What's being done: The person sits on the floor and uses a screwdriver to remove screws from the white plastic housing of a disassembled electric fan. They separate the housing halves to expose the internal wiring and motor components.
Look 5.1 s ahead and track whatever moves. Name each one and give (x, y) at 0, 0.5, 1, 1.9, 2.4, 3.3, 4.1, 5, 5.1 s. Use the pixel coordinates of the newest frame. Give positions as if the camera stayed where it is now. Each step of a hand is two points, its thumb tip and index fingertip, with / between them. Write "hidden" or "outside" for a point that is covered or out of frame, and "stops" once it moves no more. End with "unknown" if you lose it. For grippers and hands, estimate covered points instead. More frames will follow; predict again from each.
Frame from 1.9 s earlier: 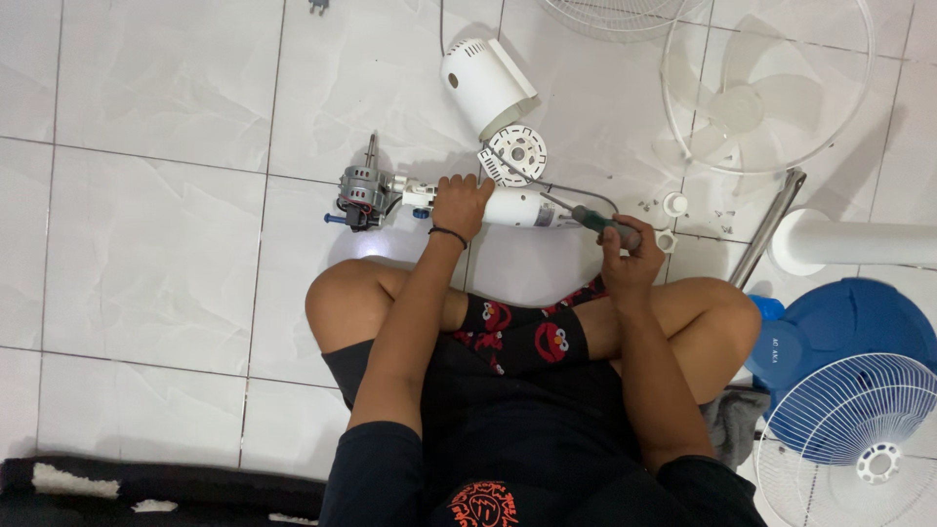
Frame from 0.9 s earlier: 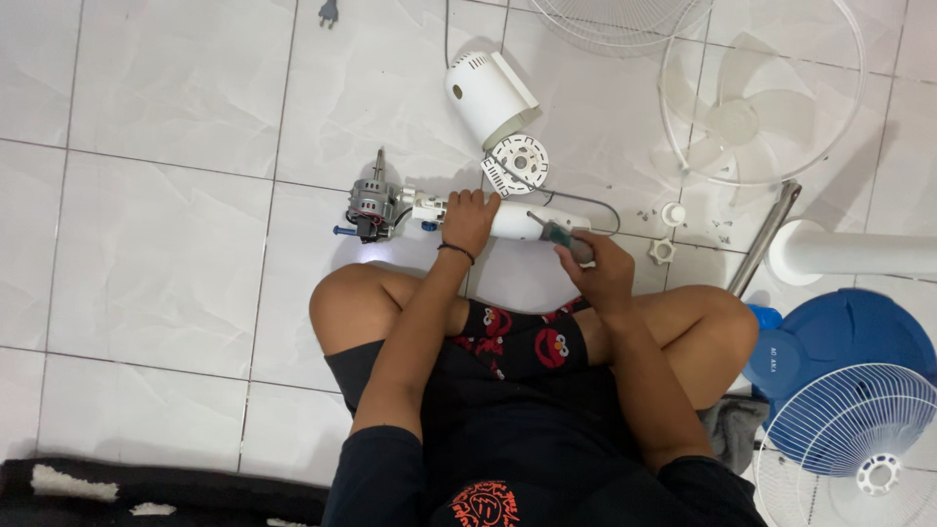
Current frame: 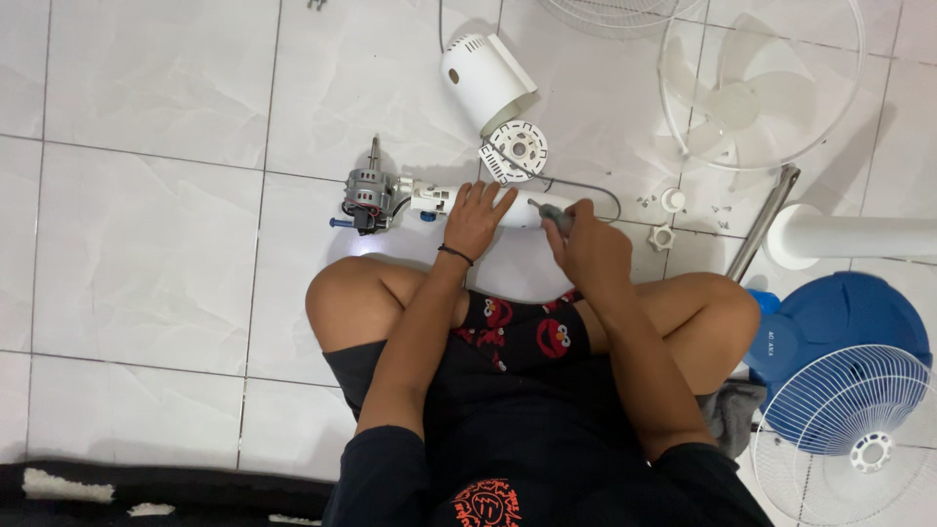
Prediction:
right hand: (545, 222)/(573, 216) (536, 233)/(546, 218) (541, 226)/(564, 215) (540, 246)/(562, 232) (542, 238)/(557, 221) (566, 236)/(583, 226) (546, 232)/(573, 230) (549, 233)/(555, 218) (556, 236)/(554, 220)

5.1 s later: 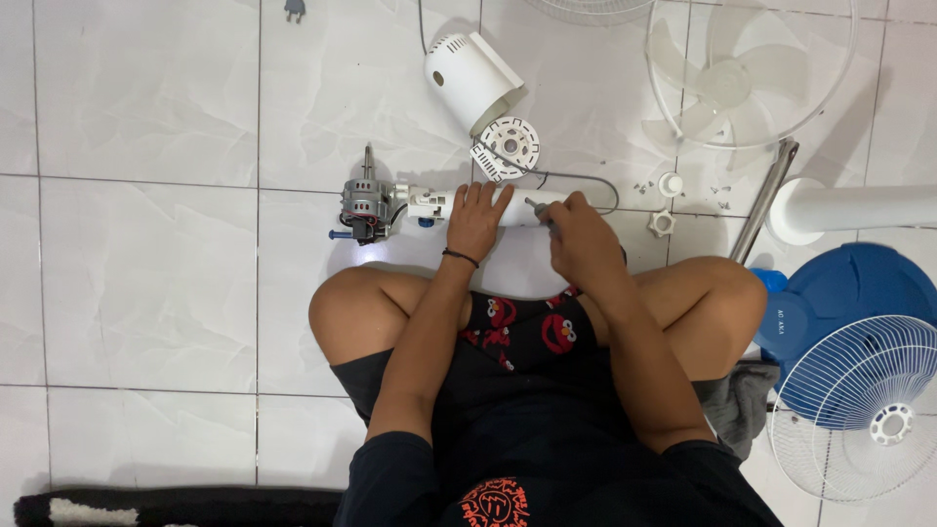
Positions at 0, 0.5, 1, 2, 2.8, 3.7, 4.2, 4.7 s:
green and gray screwdriver: (542, 211) (538, 218) (539, 215) (546, 237) (542, 228) (535, 207) stops
left hand: (492, 210)/(509, 184) (491, 210)/(509, 183) (491, 213)/(508, 179) (514, 231)/(516, 185) (514, 232)/(516, 184) (504, 215)/(512, 176) (496, 206)/(509, 176) (496, 208)/(509, 177)
right hand: (551, 234)/(548, 217) (538, 241)/(546, 217) (544, 233)/(544, 216) (540, 254)/(564, 250) (533, 241)/(561, 242) (534, 230)/(541, 210) (546, 227)/(534, 213) (537, 224)/(536, 209)

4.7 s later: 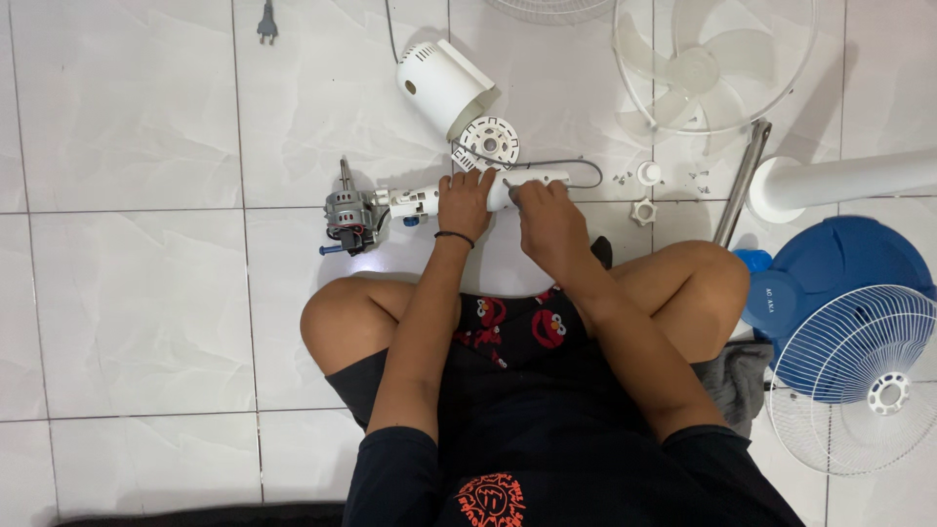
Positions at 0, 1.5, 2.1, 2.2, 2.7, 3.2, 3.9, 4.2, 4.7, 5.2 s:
green and gray screwdriver: (514, 192) (523, 195) (535, 197) (533, 197) (523, 196) (521, 192) (522, 192) (523, 193) (562, 200) (532, 228)
right hand: (520, 211)/(517, 197) (511, 213)/(536, 186) (549, 215)/(553, 196) (545, 214)/(549, 196) (516, 209)/(538, 189) (521, 210)/(530, 185) (518, 204)/(528, 176) (510, 208)/(528, 185) (569, 214)/(583, 202) (535, 242)/(547, 231)

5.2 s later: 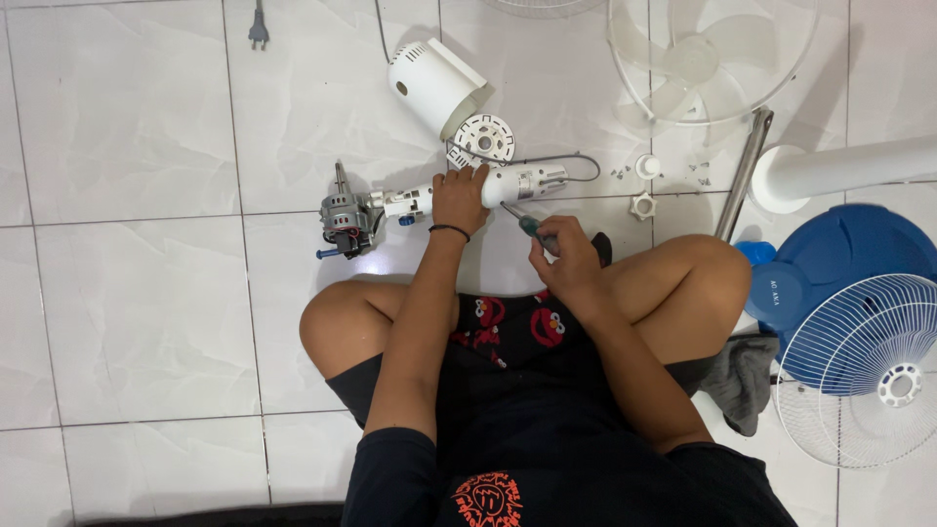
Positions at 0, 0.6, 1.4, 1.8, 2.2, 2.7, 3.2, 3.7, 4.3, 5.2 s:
green and gray screwdriver: (529, 225) (522, 217) (516, 217) (520, 219) (515, 215) (509, 215) (512, 216) stops
right hand: (532, 240)/(543, 228) (510, 224)/(548, 235) (508, 230)/(524, 225) (503, 238)/(532, 222) (524, 232)/(517, 219) (515, 234)/(508, 221) (514, 234)/(518, 216) (512, 243)/(519, 215) (510, 229)/(528, 197) (517, 239)/(522, 203)

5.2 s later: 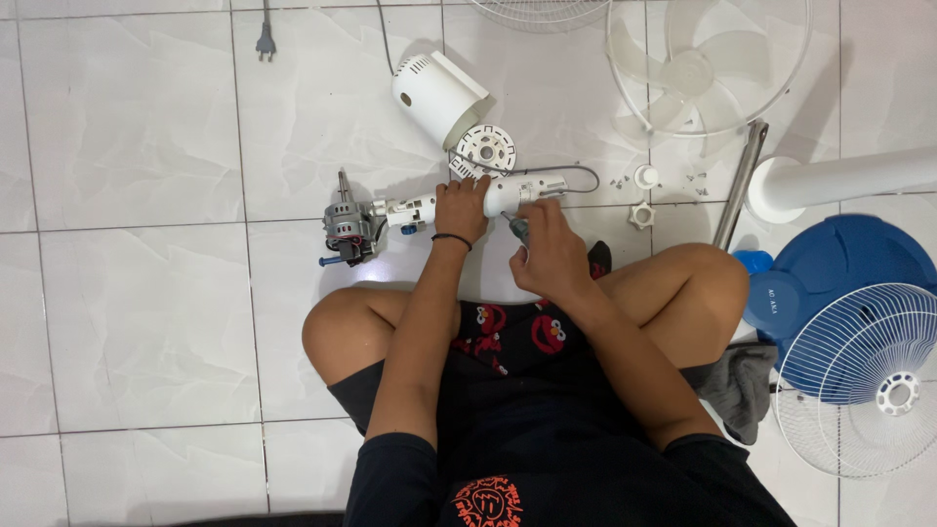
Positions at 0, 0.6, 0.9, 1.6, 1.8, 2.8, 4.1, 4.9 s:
green and gray screwdriver: (518, 225) (522, 222) (519, 224) (522, 224) (523, 226) (616, 224) (689, 207) (592, 217)
left hand: (479, 213)/(486, 180) (479, 213)/(485, 179) (478, 212)/(485, 178) (480, 216)/(486, 180) (480, 216)/(485, 180) (526, 239)/(512, 199) (580, 178)/(577, 176) (472, 245)/(468, 198)
right hand: (519, 246)/(523, 211) (514, 236)/(531, 199) (514, 244)/(527, 204) (531, 245)/(530, 233) (535, 247)/(531, 235) (646, 228)/(664, 216) (723, 226)/(740, 226) (614, 222)/(623, 221)

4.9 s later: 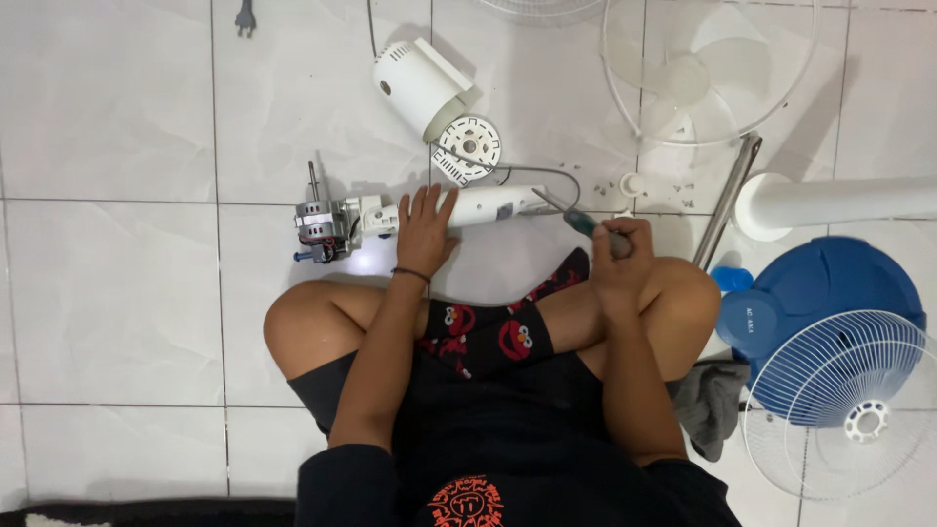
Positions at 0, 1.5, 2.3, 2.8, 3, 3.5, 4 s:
green and gray screwdriver: (578, 221) (547, 216) (545, 214) (553, 216) (550, 216) (540, 233) (541, 238)
left hand: (456, 240)/(454, 191) (449, 226)/(455, 193) (450, 226)/(457, 193) (451, 227)/(456, 193) (451, 224)/(457, 192) (452, 228)/(456, 189) (491, 241)/(498, 196)
right hand: (601, 228)/(610, 227) (559, 235)/(549, 223) (542, 222)/(550, 212) (545, 221)/(575, 213) (547, 226)/(565, 217) (542, 252)/(555, 233) (542, 254)/(560, 244)

